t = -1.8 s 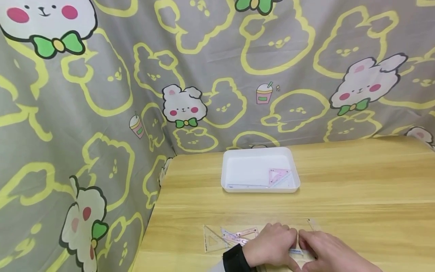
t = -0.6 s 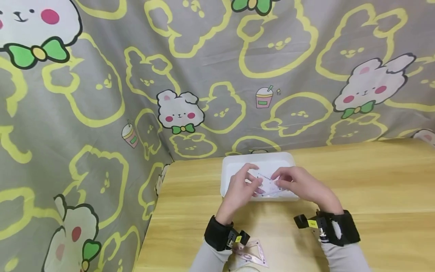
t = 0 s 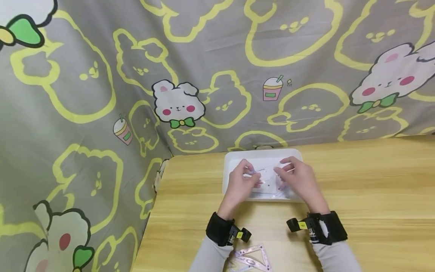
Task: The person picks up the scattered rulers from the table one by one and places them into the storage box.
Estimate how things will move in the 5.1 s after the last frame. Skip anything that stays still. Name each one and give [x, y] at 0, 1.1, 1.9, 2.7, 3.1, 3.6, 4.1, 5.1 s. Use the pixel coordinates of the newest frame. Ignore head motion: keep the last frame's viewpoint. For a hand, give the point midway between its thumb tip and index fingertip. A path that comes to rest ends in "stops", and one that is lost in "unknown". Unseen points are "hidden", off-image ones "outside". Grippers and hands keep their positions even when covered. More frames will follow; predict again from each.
long pink set square: [256, 258] [256, 258] [256, 258] [256, 258] [256, 258] [256, 258] [240, 255] hidden
left hand: [263, 174] [266, 181] [268, 180] [267, 174] [268, 181] [248, 227] [236, 259] [238, 259]
right hand: [283, 166] [280, 167] [277, 170] [279, 165] [266, 176] [254, 230] [242, 262] [249, 252]

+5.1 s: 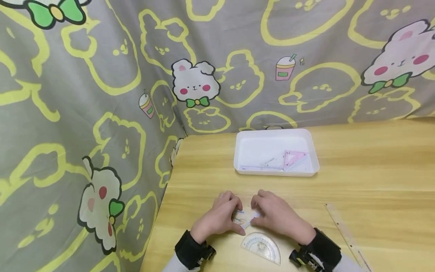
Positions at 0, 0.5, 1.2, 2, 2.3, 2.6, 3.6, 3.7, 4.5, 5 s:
clear isosceles set square: [245, 218] [246, 216] [255, 171] [267, 146] [267, 146] [267, 152] stops
left hand: [247, 224] [250, 219] [255, 165] [272, 146] [266, 143] [265, 147] [268, 150] [267, 150] [265, 146] [273, 157]
right hand: [258, 218] [255, 217] [267, 179] [280, 139] [280, 140] [283, 145] [284, 150] [284, 150] [284, 147] [281, 164]

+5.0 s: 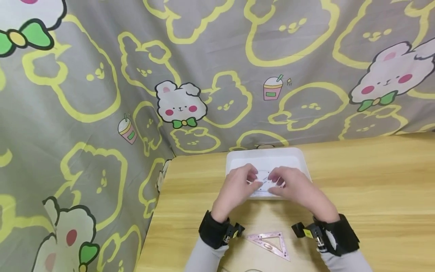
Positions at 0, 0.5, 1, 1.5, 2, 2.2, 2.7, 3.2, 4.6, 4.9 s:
long pink set square: [273, 243] [274, 246] [269, 234] [270, 228] [265, 211] [262, 202] [248, 180] [243, 171] [248, 179] [246, 178]
left hand: [265, 179] [265, 231] [267, 238] [267, 231] [257, 212] [253, 199] [244, 163] [246, 160] [249, 167] [245, 164]
right hand: [273, 187] [270, 230] [275, 238] [273, 229] [268, 210] [268, 199] [257, 176] [253, 167] [258, 163] [255, 160]

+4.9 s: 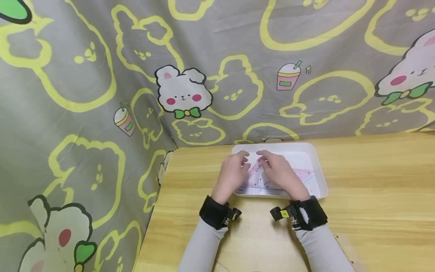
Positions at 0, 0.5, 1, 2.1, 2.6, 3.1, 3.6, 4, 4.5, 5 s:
long clear set square: hidden outside outside [216, 268] [223, 234] [243, 219] [254, 196] [254, 173] [250, 160] [248, 160]
left hand: [253, 161] [238, 185] [223, 244] [220, 264] [224, 227] [243, 205] [253, 186] [253, 168] [251, 156] [247, 156]
right hand: [263, 157] [242, 189] [225, 251] [226, 266] [236, 239] [249, 205] [265, 178] [268, 163] [267, 152] [265, 154]

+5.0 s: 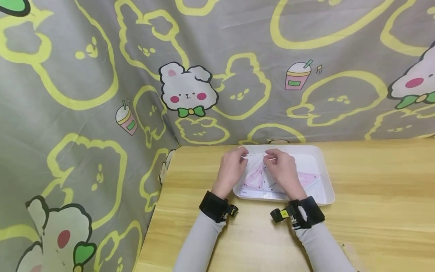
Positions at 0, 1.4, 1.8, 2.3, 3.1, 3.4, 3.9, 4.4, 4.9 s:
long clear set square: [253, 162] [251, 167] [249, 170] [246, 174] [246, 174] [246, 174] [246, 174] [246, 174] hidden
clear protractor: outside outside outside outside outside outside [278, 265] [289, 200] [275, 167]
left hand: [252, 157] [247, 167] [256, 165] [259, 220] outside outside [285, 267] [291, 199] [277, 165]
right hand: [271, 156] [270, 160] [272, 163] [282, 231] outside outside outside [307, 207] [292, 168]

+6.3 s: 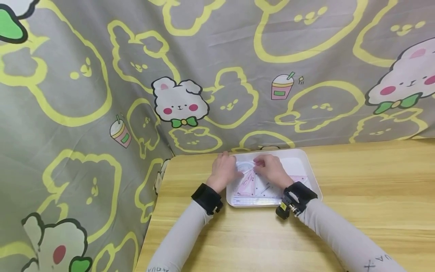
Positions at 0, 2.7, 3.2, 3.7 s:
clear protractor: [245, 168] [243, 178] stops
clear straight ruler: hidden outside outside [312, 209]
left hand: [243, 170] outside [346, 261] [304, 201]

